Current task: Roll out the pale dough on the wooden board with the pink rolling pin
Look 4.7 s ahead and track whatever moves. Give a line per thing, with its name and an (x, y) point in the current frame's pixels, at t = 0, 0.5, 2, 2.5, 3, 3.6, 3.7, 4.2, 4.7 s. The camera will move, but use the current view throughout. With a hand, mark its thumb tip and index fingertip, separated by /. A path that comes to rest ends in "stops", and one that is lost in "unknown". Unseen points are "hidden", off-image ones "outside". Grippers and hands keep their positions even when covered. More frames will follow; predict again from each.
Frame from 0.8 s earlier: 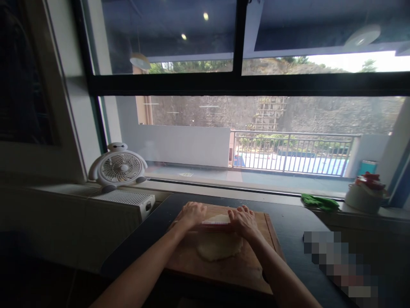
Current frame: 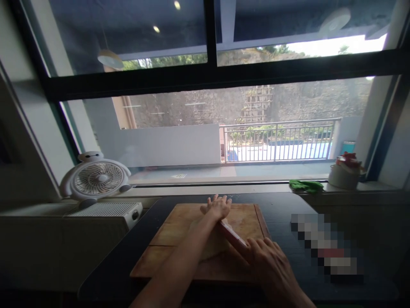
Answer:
pink rolling pin: (232, 234) (220, 237) (221, 235) (222, 237) (220, 239) (217, 235) (217, 232) (200, 233) (203, 228)
left hand: (230, 201)/(228, 199) (214, 214)/(214, 209) (217, 212)/(217, 208) (216, 210)/(213, 205) (217, 210)/(215, 205) (213, 208)/(209, 200) (217, 206)/(213, 199) (201, 215)/(199, 208) (215, 208)/(210, 203)
right hand: (252, 251)/(248, 250) (242, 260)/(236, 250) (245, 256)/(236, 243) (243, 259)/(236, 248) (240, 261)/(231, 246) (234, 254)/(233, 253) (232, 245)/(233, 248) (214, 247)/(212, 248) (221, 235)/(221, 243)

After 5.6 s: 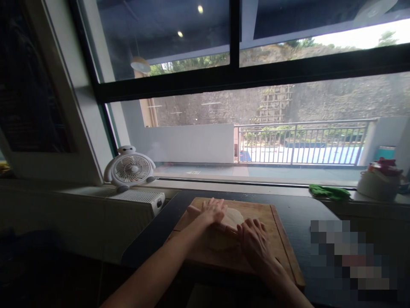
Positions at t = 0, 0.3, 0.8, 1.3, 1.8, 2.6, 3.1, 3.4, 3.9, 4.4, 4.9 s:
pink rolling pin: (218, 222) (222, 218) (215, 229) (218, 221) (213, 230) (209, 233) (214, 218) (214, 227) (215, 220) (215, 225) (216, 216)
left hand: (227, 207)/(223, 201) (231, 198)/(227, 196) (221, 218)/(220, 210) (223, 202)/(219, 198) (223, 219)/(224, 212) (221, 228)/(223, 218) (221, 203)/(217, 199) (222, 215)/(221, 205) (224, 207)/(222, 204) (221, 218)/(222, 208) (225, 202)/(221, 198)
right hand: (242, 227)/(242, 234) (246, 220)/(246, 226) (240, 225)/(240, 233) (243, 208)/(242, 213) (238, 221)/(240, 218) (239, 238)/(240, 225) (234, 201)/(237, 204) (238, 215)/(238, 213) (238, 207)/(238, 210) (237, 221)/(235, 218) (239, 200)/(239, 203)

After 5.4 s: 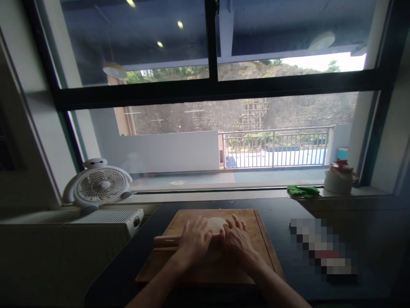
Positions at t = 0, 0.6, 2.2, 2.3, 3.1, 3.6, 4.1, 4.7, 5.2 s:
pink rolling pin: (199, 240) (201, 231) (230, 215) (230, 214) (234, 218) (220, 213) (201, 227) (195, 241) (200, 227)
pale dough: (213, 237) (213, 237) (211, 241) (212, 239) (207, 243) (205, 245) stops
left hand: (210, 233)/(210, 224) (210, 215)/(208, 214) (214, 224)/(212, 225) (214, 224)/(213, 225) unknown
right hand: (224, 232)/(223, 230) (222, 212)/(224, 216) (242, 224)/(240, 221) (241, 224)/(240, 221) (243, 225)/(240, 223) (237, 227)/(234, 225) (217, 206)/(217, 205) (211, 237)/(213, 228) (215, 211)/(218, 213)

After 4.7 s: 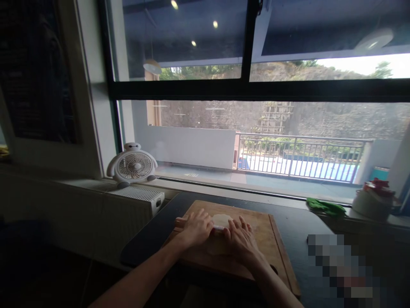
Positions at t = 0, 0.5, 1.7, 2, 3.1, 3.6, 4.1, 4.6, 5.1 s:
pink rolling pin: (211, 228) (215, 217) (210, 229) (210, 235) (211, 229) (211, 229) (213, 228) (213, 228) (209, 235)
left hand: (212, 222)/(213, 219) (218, 206)/(215, 205) (217, 218)/(217, 213) (218, 227)/(220, 220) (224, 216)/(223, 212) (221, 217)/(221, 209) (224, 213)/(222, 208) (213, 209)/(213, 204) (217, 223)/(216, 215)
right hand: (227, 227)/(228, 221) (231, 205)/(232, 208) (231, 226)/(231, 221) (233, 241)/(232, 228) (232, 218)/(232, 221) (234, 219)/(234, 220) (233, 216)/(234, 216) (237, 221)/(236, 221) (231, 218)/(233, 220)

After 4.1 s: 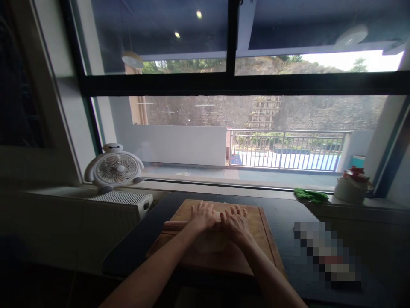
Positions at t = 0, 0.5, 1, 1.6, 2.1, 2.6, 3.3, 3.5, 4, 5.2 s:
pink rolling pin: (204, 227) (204, 227) (199, 234) (202, 233) (203, 227) (204, 228) (206, 222) (208, 220) (203, 228) (202, 228)
left hand: (215, 211)/(213, 206) (204, 208)/(204, 203) (207, 221)/(206, 213) (204, 223)/(203, 214) (207, 213)/(204, 205) (205, 213)/(204, 208) (213, 209)/(210, 207) (211, 207)/(208, 205) (200, 218)/(199, 222) (203, 213)/(200, 215)
right hand: (223, 213)/(225, 213) (227, 218)/(227, 217) (221, 215)/(223, 217) (222, 226)/(223, 221) (222, 213)/(223, 215) (223, 216)/(222, 211) (224, 208)/(224, 208) (225, 206)/(226, 206) (225, 223)/(224, 218) (223, 213)/(224, 214)

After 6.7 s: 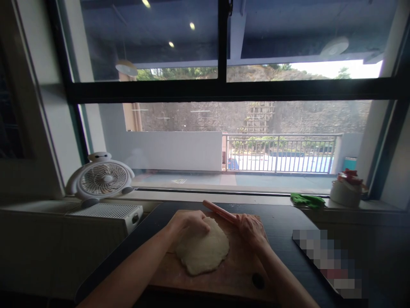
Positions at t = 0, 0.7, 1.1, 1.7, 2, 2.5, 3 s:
pink rolling pin: (229, 216) (231, 218) (226, 217) (194, 235) (192, 235) (190, 246) (194, 235)
pale dough: (203, 246) (202, 233) (201, 241) (201, 253) stops
left hand: (210, 228)/(207, 228) (209, 207)/(207, 213) unknown
right hand: (236, 221)/(236, 219) (239, 217)/(240, 223) (239, 222)/(236, 219) (218, 217)/(218, 221) (215, 210)/(212, 207) (213, 232)/(213, 221) (218, 217)/(217, 215)

